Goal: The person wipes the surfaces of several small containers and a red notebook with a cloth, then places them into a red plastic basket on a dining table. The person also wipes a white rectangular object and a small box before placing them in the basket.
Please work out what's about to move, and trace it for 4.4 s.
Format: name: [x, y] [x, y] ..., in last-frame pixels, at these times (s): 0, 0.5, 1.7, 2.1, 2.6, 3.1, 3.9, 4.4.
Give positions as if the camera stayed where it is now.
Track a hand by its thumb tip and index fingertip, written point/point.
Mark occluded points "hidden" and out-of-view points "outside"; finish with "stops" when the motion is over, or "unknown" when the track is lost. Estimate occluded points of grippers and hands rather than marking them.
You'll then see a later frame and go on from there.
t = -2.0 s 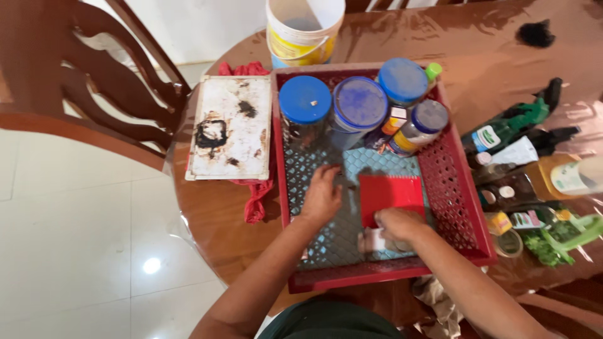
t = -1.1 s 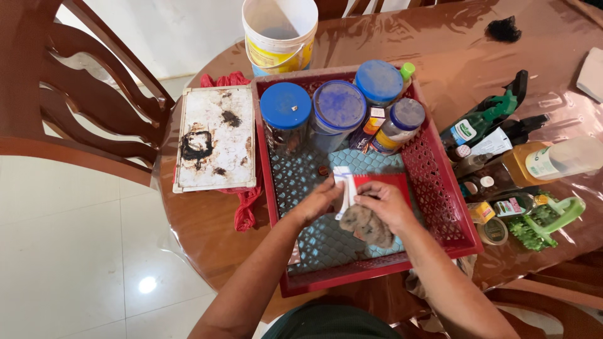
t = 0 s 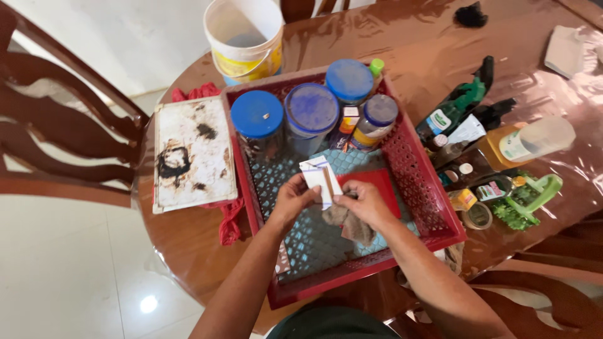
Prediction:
grey-brown cloth: [351, 222] [444, 168] [573, 167] [438, 197] [400, 201] [323, 194] [368, 221] [388, 205]
folded white paper with blue lines: [321, 181] [441, 114] hidden hidden hidden hidden hidden hidden
clear plastic sheet: hidden hidden [355, 206] [361, 202] [343, 200] [337, 207] [294, 151] [159, 141]
left hand: [316, 188]/[315, 176] [320, 197]/[316, 180] [338, 192]/[337, 175] [348, 195]/[349, 183] [316, 192]/[318, 185] [323, 203]/[324, 173] [276, 159]/[265, 123] [154, 131]/[126, 105]
right hand: [337, 197]/[339, 194] [457, 140]/[457, 137] [594, 131]/[602, 126] [430, 171]/[429, 162] [382, 181]/[380, 175] [331, 192]/[328, 170] [362, 186]/[352, 179] [382, 177]/[375, 176]

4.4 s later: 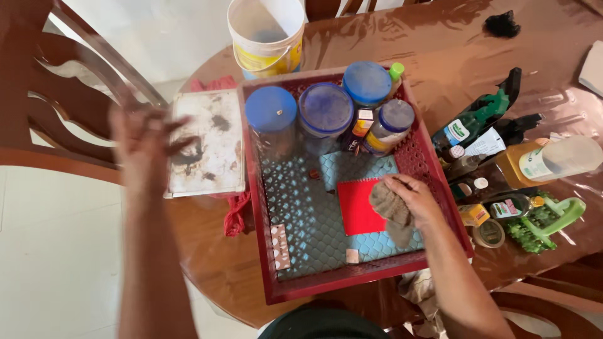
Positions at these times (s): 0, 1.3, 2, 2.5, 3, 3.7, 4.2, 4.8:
grey-brown cloth: [393, 212] [382, 209] [389, 214] [379, 219] [368, 194] [380, 178] [423, 177] [373, 209]
red spiral notebook: [362, 206] [375, 226] [379, 230] [348, 179] [341, 183] [339, 200] [338, 191] [325, 184]
clear plastic sheet: [165, 132] [199, 161] stops
left hand: [161, 121]/[137, 94] [310, 188]/[312, 177] [309, 186]/[315, 180] [313, 170]/[328, 169] [325, 193]/[333, 177] [316, 229]/[333, 197] [314, 212]/[321, 188] [303, 190]/[315, 183]
right hand: [390, 183]/[383, 181] [372, 203]/[370, 189] [378, 214]/[372, 197] [375, 202]/[368, 189] [372, 186]/[372, 166] [367, 182]/[367, 162] [417, 170]/[419, 158] [355, 202]/[348, 189]

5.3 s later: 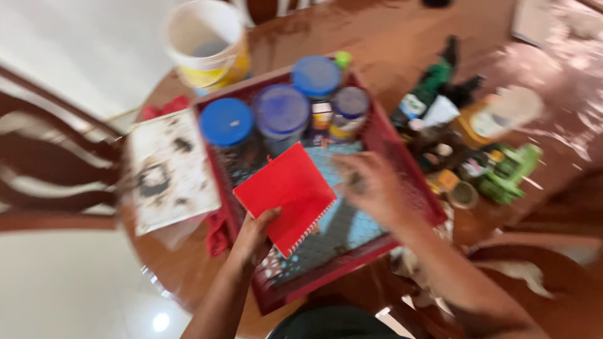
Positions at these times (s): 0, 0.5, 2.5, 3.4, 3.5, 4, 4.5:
grey-brown cloth: [352, 177] [371, 164] hidden [325, 229] [325, 230] [331, 218] [293, 212]
red spiral notebook: [285, 198] [300, 197] hidden [503, 142] stops
pill strip with white label: [271, 265] [271, 265] [268, 272] [288, 210] [289, 210] [166, 162] [160, 170]
small square packet: [285, 245] [285, 245] [285, 245] [295, 219] [296, 217] [298, 211] [241, 191]
left hand: [279, 208]/[280, 197] [287, 217]/[293, 202] [270, 245]/[269, 234] [269, 233]/[264, 233] [269, 231]/[264, 231] [154, 182]/[152, 181] [262, 194]/[262, 191]
right hand: [341, 190]/[339, 161] [378, 150]/[372, 152] [443, 137]/[446, 128] [308, 228]/[296, 210] [310, 225]/[297, 211] [312, 209]/[314, 205] [275, 195]/[275, 192]

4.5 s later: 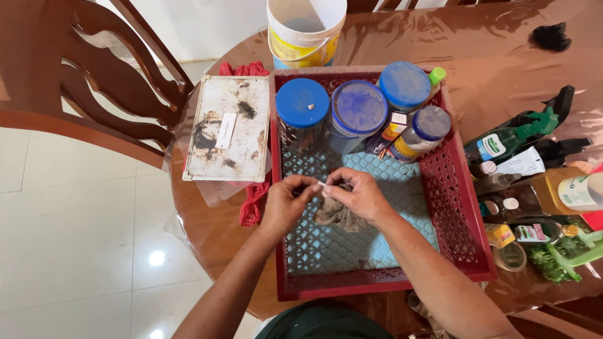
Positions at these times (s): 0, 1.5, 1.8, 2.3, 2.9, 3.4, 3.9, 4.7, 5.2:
grey-brown cloth: [339, 213] [362, 117] [360, 164] [369, 207] [385, 184] [362, 217] [387, 166] [354, 170] [354, 173]
clear jar with dark blue lid and handle: [356, 115] [357, 119] [357, 160] [372, 200] [368, 200] [368, 199] [369, 200] [370, 201] [373, 191]
left hand: [316, 186]/[316, 183] [326, 175]/[311, 135] [350, 200]/[328, 135] [363, 237]/[347, 154] [361, 236]/[340, 156] [359, 237]/[345, 158] [361, 234]/[352, 163] [362, 232]/[353, 165] [359, 219]/[361, 170]
right hand: [326, 190]/[326, 187] [352, 154]/[350, 108] [350, 194]/[346, 149] [375, 230]/[354, 198] [382, 200]/[377, 180] [374, 230]/[357, 209] [373, 181]/[375, 171] [359, 178]/[352, 159] [349, 200]/[348, 170]

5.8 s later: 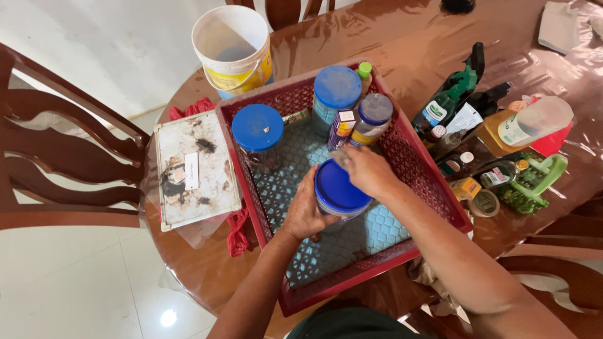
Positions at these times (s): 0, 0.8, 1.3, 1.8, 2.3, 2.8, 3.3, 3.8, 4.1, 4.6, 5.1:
grey-brown cloth: [345, 157] [341, 185] [364, 187] [326, 180] [398, 176] [389, 186] [346, 181] [348, 183] [335, 175] [353, 181] [349, 196]
clear jar with dark blue lid and handle: [342, 189] [338, 185] [343, 190] [343, 195] [338, 190] [331, 187] [331, 188] [330, 199] [339, 209] [339, 209] [335, 191]
left hand: [344, 220]/[315, 164] [334, 213]/[323, 169] [342, 222]/[317, 164] [340, 224]/[320, 166] [338, 227]/[306, 159] [354, 213]/[327, 149] [340, 217]/[319, 154] [329, 234]/[319, 168] [331, 243]/[343, 181] [369, 240]/[311, 181] [337, 228]/[317, 156]
right hand: [347, 161]/[343, 149] [323, 204]/[313, 183] [367, 190]/[361, 188] [327, 180]/[319, 175] [402, 181]/[396, 179] [401, 170]/[397, 162] [349, 168]/[340, 160] [337, 181]/[330, 168] [336, 172]/[324, 173] [355, 177]/[347, 178] [360, 177]/[348, 167]

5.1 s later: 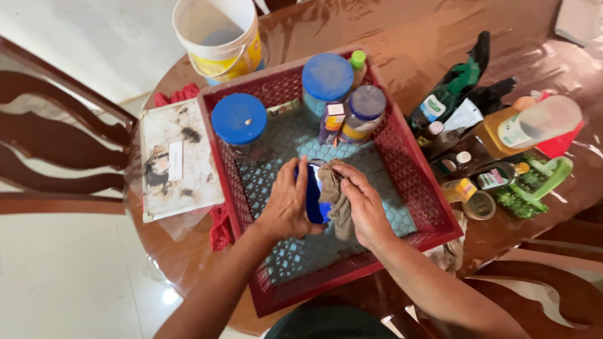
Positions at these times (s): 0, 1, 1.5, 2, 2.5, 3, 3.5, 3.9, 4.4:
grey-brown cloth: [335, 198] [331, 183] [344, 210] [339, 196] [335, 193] [337, 187] [338, 182] [327, 187] [326, 179]
clear jar with dark blue lid and handle: [320, 193] [316, 208] [319, 189] [324, 200] [312, 202] [310, 199] [334, 209] [336, 218] [315, 206]
left hand: [321, 231]/[301, 156] [329, 244]/[291, 176] [335, 231]/[293, 161] [323, 246]/[307, 166] [307, 243]/[302, 177] [285, 202]/[274, 178] [310, 216]/[305, 176] [302, 211]/[302, 176] [319, 209]/[279, 168]
right hand: [347, 178]/[336, 167] [333, 170]/[326, 175] [351, 176]/[341, 171] [339, 169]/[332, 164] [324, 188]/[322, 165] [334, 187]/[337, 165] [336, 188]/[326, 165] [332, 193]/[315, 178] [323, 189]/[316, 161]

